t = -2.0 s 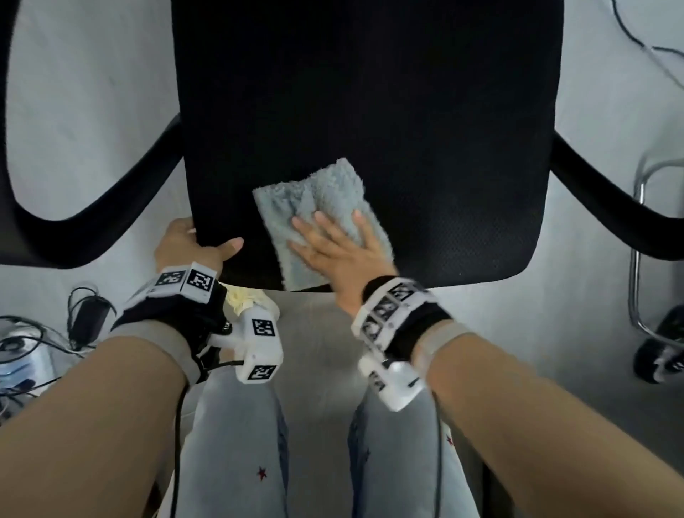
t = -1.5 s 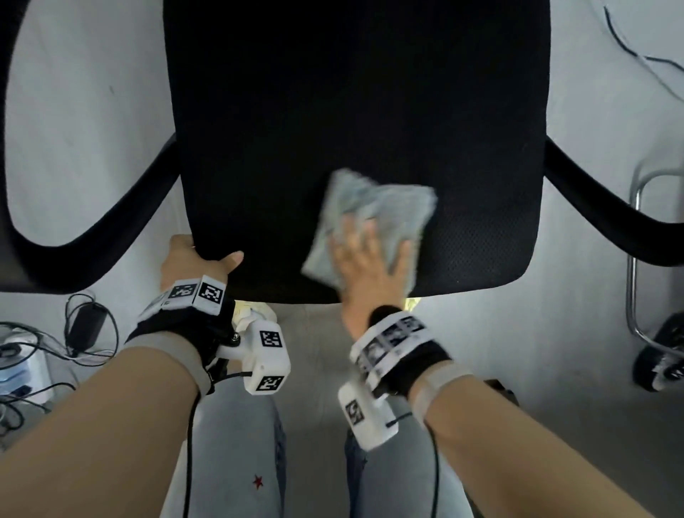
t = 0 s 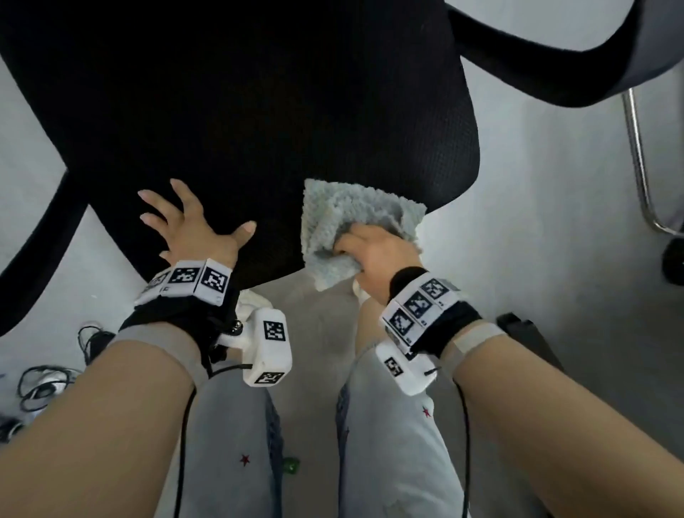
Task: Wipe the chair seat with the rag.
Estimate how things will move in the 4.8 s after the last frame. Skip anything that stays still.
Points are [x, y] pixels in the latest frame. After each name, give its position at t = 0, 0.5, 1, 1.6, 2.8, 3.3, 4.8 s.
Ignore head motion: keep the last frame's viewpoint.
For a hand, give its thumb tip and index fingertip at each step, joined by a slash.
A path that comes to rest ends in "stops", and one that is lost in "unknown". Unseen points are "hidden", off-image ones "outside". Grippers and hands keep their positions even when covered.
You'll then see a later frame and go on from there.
gray-blue rag: [353, 224] [416, 215] [460, 212] [411, 226] [330, 222] [329, 94] outside
black office chair: [251, 91] [257, 90] [253, 98] [255, 101] [245, 93] [208, 34] [214, 44]
left hand: [253, 223]/[177, 181] [257, 226]/[182, 182] [258, 226]/[182, 182] [257, 227]/[182, 181] [249, 224]/[174, 174] [222, 155]/[116, 92] [247, 146]/[113, 53]
right hand: [356, 261]/[332, 244] [404, 209]/[416, 203] [472, 193]/[477, 196] [410, 192]/[422, 196] [320, 215]/[329, 203] [297, 27]/[335, 22] outside

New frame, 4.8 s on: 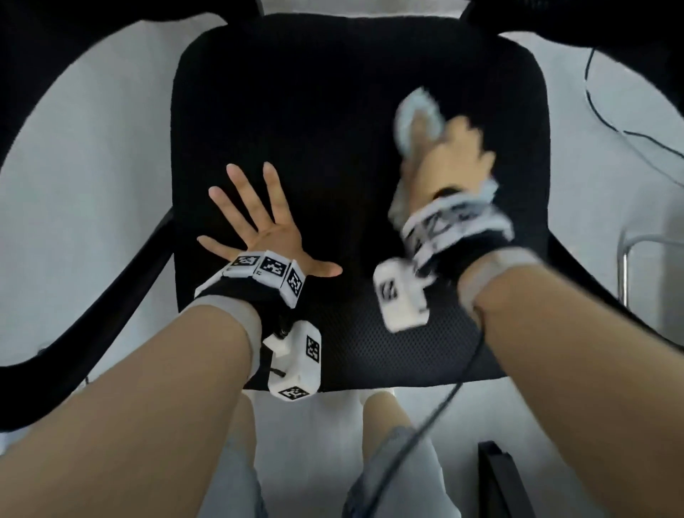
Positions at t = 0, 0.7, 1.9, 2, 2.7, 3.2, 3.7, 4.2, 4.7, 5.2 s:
gray-blue rag: [425, 155] [400, 164] [403, 265] [337, 331] [334, 287] [323, 328] [438, 181] [443, 162] [433, 150] [437, 197]
left hand: [349, 269]/[266, 164] [351, 267]/[263, 163] [266, 329]/[175, 271] [264, 328]/[175, 271] [240, 347]/[178, 275] [235, 350]/[176, 277] [370, 302]/[297, 199] stops
right hand: [420, 155]/[424, 113] [412, 154]/[415, 130] [395, 286]/[394, 226] [317, 345]/[287, 307] [297, 302]/[268, 274] [289, 341]/[259, 309] [441, 165]/[444, 121] [428, 173]/[440, 113] [416, 162]/[435, 101] [438, 203]/[448, 141]

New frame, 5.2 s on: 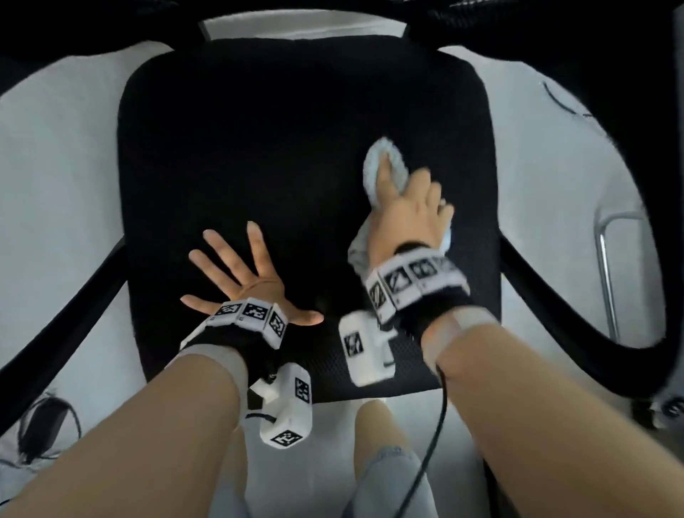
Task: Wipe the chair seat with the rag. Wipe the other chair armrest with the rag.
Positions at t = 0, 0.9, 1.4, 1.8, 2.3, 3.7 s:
gray-blue rag: [385, 203] [324, 353] outside outside outside [594, 422]
black office chair: [310, 203] [310, 203] [310, 203] [284, 222] [254, 227] [407, 291]
left hand: [333, 313]/[245, 218] [265, 328]/[253, 282] outside outside outside [491, 329]/[490, 283]
right hand: [386, 210]/[388, 148] [317, 352]/[316, 296] outside outside outside [596, 417]/[562, 297]

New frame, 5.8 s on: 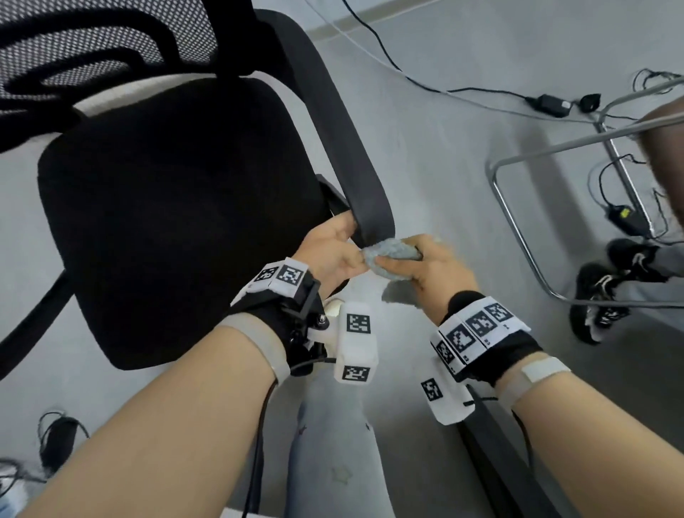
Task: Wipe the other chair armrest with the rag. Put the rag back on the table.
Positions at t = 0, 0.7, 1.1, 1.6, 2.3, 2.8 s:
gray-blue rag: [395, 265] [309, 84] [369, 218] [336, 359] outside outside
black office chair: [182, 208] [189, 212] [190, 216] [220, 175] [220, 175] hidden
left hand: [362, 267]/[384, 219] [338, 264]/[368, 236] [336, 281]/[367, 238] [346, 383]/[411, 318] outside outside
right hand: [389, 288]/[374, 256] [324, 107]/[293, 78] [377, 248]/[346, 216] [367, 360]/[373, 352] outside outside

